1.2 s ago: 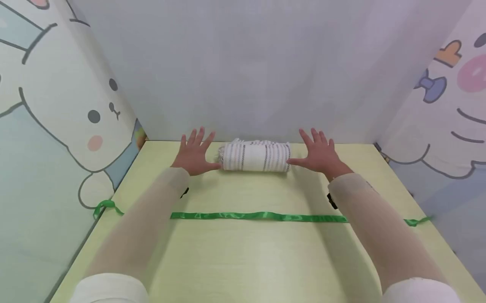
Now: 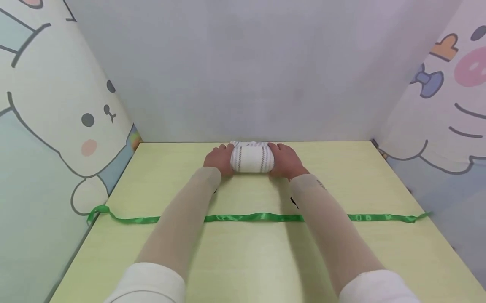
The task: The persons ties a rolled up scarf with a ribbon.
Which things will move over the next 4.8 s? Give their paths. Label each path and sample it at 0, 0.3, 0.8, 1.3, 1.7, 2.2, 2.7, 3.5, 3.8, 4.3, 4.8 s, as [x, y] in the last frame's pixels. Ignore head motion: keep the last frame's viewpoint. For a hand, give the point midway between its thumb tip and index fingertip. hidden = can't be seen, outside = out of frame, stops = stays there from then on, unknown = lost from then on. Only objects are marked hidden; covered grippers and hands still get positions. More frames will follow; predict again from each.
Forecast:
rolled white striped scarf: [252, 157] [252, 157] [252, 159] [251, 154] [253, 153] [251, 151] [252, 155] [252, 185] [252, 188] [252, 188] [250, 179]
left hand: [231, 158] [231, 159] [231, 158] [230, 155] [230, 154] [225, 150] [221, 151] [223, 170] [225, 173] [225, 171] [218, 163]
right hand: [270, 158] [271, 159] [271, 160] [272, 156] [275, 155] [278, 154] [281, 160] [277, 207] [277, 211] [276, 209] [276, 202]

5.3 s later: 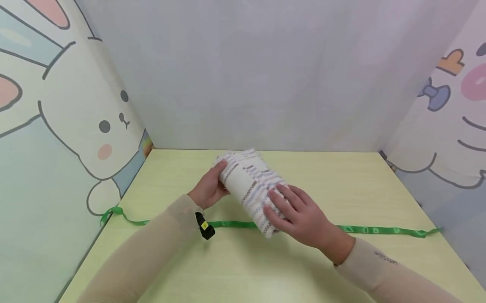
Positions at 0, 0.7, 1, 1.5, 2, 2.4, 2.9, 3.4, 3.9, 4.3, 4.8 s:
rolled white striped scarf: [254, 189] [251, 195] [255, 201] [255, 209] [255, 219] stops
left hand: [230, 161] [229, 166] [234, 168] [240, 174] [249, 178] [252, 177] [257, 179] [254, 180] [242, 175] [231, 188] [230, 211]
right hand: [271, 213] [263, 206] [272, 200] [263, 223] [257, 236] [255, 238] [257, 238] [255, 237] [274, 229] [287, 211] [284, 222]

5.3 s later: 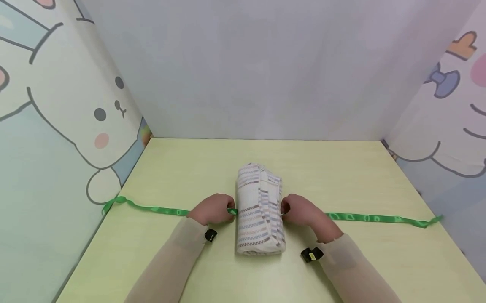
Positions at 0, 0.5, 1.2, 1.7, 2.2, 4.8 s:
left hand: [232, 220] [228, 216] [226, 211] [230, 207] [221, 203] [126, 205]
right hand: [285, 219] [288, 214] [289, 210] [292, 206] [289, 201] unknown

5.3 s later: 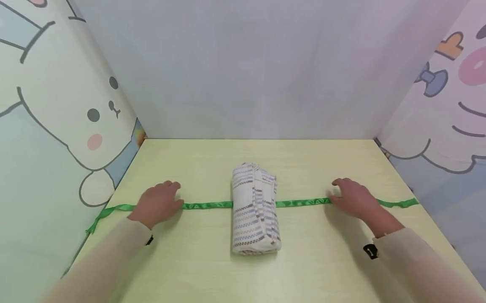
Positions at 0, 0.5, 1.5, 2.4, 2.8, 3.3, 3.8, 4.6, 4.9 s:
green satin ribbon: [229, 205] [229, 205] [229, 203] [230, 196] [233, 194] [233, 196] [236, 195] [225, 186] [229, 194]
left hand: [176, 197] [218, 201] [221, 205] [224, 192] [230, 192] [225, 209] [236, 205] [231, 180] [221, 177]
right hand: [335, 193] [293, 206] [285, 206] [282, 194] [284, 191] [288, 204] [280, 201] [278, 181] [287, 183]

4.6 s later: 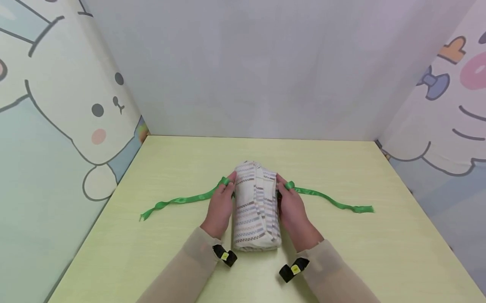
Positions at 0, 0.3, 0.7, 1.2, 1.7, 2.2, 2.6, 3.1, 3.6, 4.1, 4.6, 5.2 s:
green satin ribbon: [226, 183] [230, 191] [231, 187] [235, 181] [243, 181] [265, 176] [262, 171] [259, 169] [260, 168] [256, 172] [253, 180] [253, 182]
left hand: [233, 178] [223, 174] [221, 173] [226, 167] [239, 167] [253, 166] [262, 167] [261, 167] [255, 166] [245, 168] [224, 161] [197, 169]
right hand: [279, 179] [287, 182] [294, 178] [294, 170] [272, 179] [264, 172] [260, 173] [258, 176] [259, 181] [266, 174] [284, 170] [302, 171]

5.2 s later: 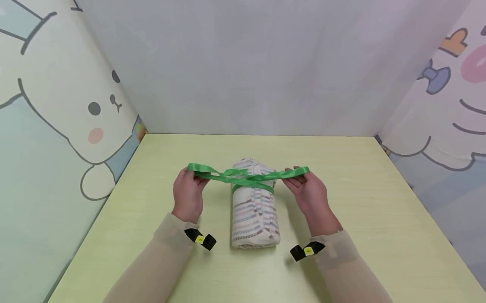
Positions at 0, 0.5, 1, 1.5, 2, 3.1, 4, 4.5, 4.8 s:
left hand: [195, 167] [170, 174] [154, 180] [156, 186] [142, 185] [237, 184] [237, 181] [239, 189] [238, 187]
right hand: [301, 168] [318, 171] [337, 174] [345, 179] [357, 179] [262, 177] [261, 180] [263, 182] [265, 183]

